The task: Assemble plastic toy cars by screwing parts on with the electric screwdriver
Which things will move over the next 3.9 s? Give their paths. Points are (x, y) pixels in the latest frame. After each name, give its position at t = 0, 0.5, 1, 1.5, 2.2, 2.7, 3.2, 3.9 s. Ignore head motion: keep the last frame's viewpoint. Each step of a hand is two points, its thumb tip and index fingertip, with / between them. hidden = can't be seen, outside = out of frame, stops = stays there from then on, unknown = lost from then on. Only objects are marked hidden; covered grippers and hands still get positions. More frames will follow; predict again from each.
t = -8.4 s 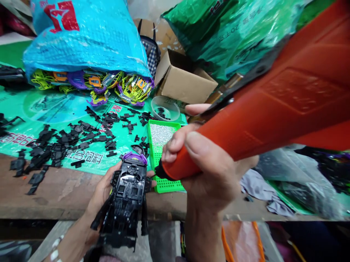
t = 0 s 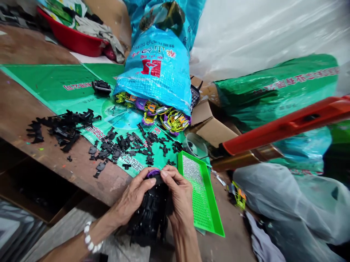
purple, yellow and black toy car: (150, 207) (149, 215) (151, 217) (151, 220) (151, 226) (153, 236) (160, 237) (178, 240)
small black plastic cover plate: (160, 175) (159, 184) (167, 185) (166, 186) (161, 189) (170, 197) (173, 203) (178, 209)
left hand: (154, 178)/(159, 174) (156, 181)/(158, 182) (164, 186)/(166, 182) (164, 187)/(165, 187) (161, 187)/(162, 196) (167, 192)/(174, 192) (170, 198)/(176, 197) (176, 205)/(177, 197)
right hand: (162, 172)/(163, 179) (163, 179)/(163, 185) (166, 184)/(167, 187) (167, 182)/(168, 188) (165, 188)/(167, 189) (168, 203)/(182, 178) (169, 205)/(171, 197) (188, 214)/(185, 202)

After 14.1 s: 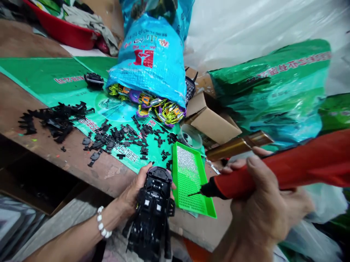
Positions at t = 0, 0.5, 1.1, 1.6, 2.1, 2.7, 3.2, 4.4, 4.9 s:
red electric screwdriver: (284, 170) (258, 121) stops
purple, yellow and black toy car: (153, 211) (126, 206) (66, 200) (98, 188) (106, 178) (121, 171) (121, 171) hidden (123, 168)
small black plastic cover plate: (160, 174) (134, 168) (48, 160) hidden hidden hidden hidden hidden hidden
left hand: (148, 163)/(168, 179) (118, 153)/(142, 163) (33, 156)/(63, 158) (58, 171)/(78, 165) (122, 197)/(133, 174) (144, 186)/(146, 173) (145, 181)/(144, 172) unknown
right hand: (250, 156)/(259, 151) (161, 192)/(164, 180) (132, 195)/(143, 175) (110, 207)/(116, 188) (134, 182)/(129, 177) (149, 151)/(143, 154) (142, 132)/(141, 135) (91, 126)/(87, 130) (75, 130)/(70, 136)

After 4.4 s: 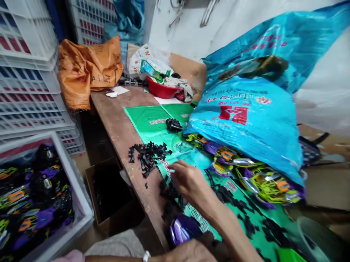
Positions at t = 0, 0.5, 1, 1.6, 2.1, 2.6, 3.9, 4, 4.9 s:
purple, yellow and black toy car: hidden (188, 238) (194, 246) (204, 259) (203, 257) (208, 260) stops
black plastic rear car part: hidden hidden (268, 215) outside outside outside outside stops
right hand: (176, 175)/(168, 175) (157, 169)/(151, 171) (264, 224)/(259, 224) outside outside outside outside outside outside

